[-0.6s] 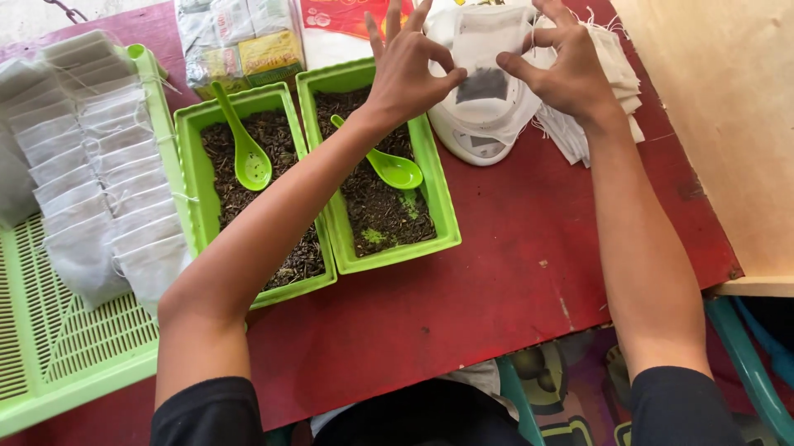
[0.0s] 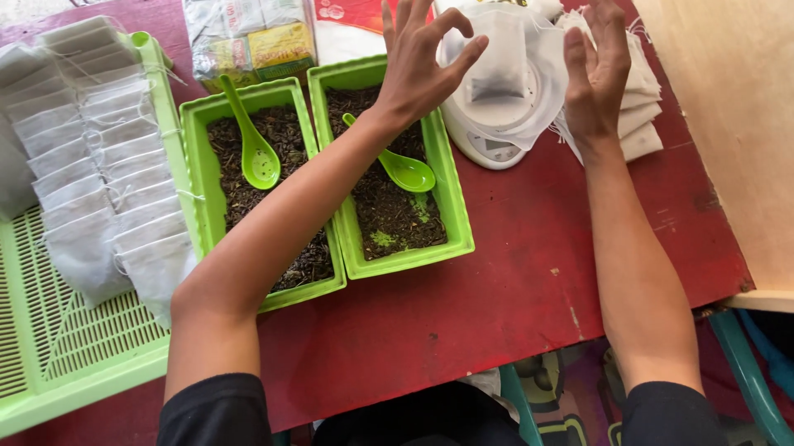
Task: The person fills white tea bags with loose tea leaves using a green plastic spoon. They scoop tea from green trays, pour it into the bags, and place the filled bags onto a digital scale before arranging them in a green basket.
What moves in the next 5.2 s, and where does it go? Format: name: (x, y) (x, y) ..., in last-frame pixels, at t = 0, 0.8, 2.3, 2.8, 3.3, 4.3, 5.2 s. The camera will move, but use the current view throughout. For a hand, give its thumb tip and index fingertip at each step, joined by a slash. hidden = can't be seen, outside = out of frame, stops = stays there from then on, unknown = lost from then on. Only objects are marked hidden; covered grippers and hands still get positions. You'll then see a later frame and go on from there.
filled white tea bag: (495, 59) (495, 59) (498, 69) (481, 59) (174, 142) (46, 292) (74, 267)
left hand: (486, 43)/(467, 44) (486, 60)/(484, 49) (510, 104)/(512, 89) (455, 82)/(442, 37) (187, 190)/(182, 158) (67, 331)/(53, 333) (94, 312)/(59, 319)
right hand: (570, 30)/outside (592, 68)/(563, 38) (519, 82)/(527, 67) (496, 38)/(514, 12) (195, 144)/(215, 124) (77, 260)/(70, 258) (109, 223)/(109, 221)

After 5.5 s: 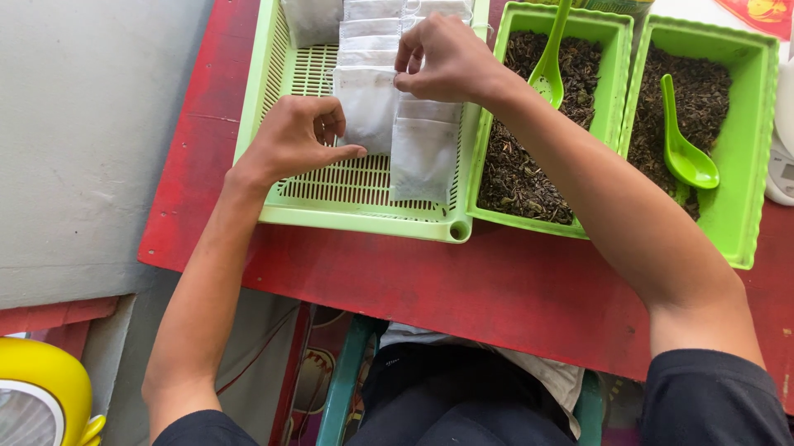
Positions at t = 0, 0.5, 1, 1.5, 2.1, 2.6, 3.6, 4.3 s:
filled white tea bag: (366, 110) (365, 123) (369, 122) (366, 122) (369, 119) (367, 123) (378, 124) (378, 124)
left hand: (365, 156)/(335, 141) (364, 152)/(364, 116) (364, 154)/(368, 137) (366, 159)/(365, 152) (364, 151)/(368, 126) (363, 142)/(364, 121) (409, 105)/(405, 98) (703, 30)/(683, 28)
right hand: (399, 85)/(400, 83) (390, 81)/(389, 74) (398, 91)/(390, 90) (397, 88)/(390, 90) (386, 91)/(382, 79) (387, 95)/(382, 85) (414, 96)/(406, 103) (686, 68)/(679, 49)

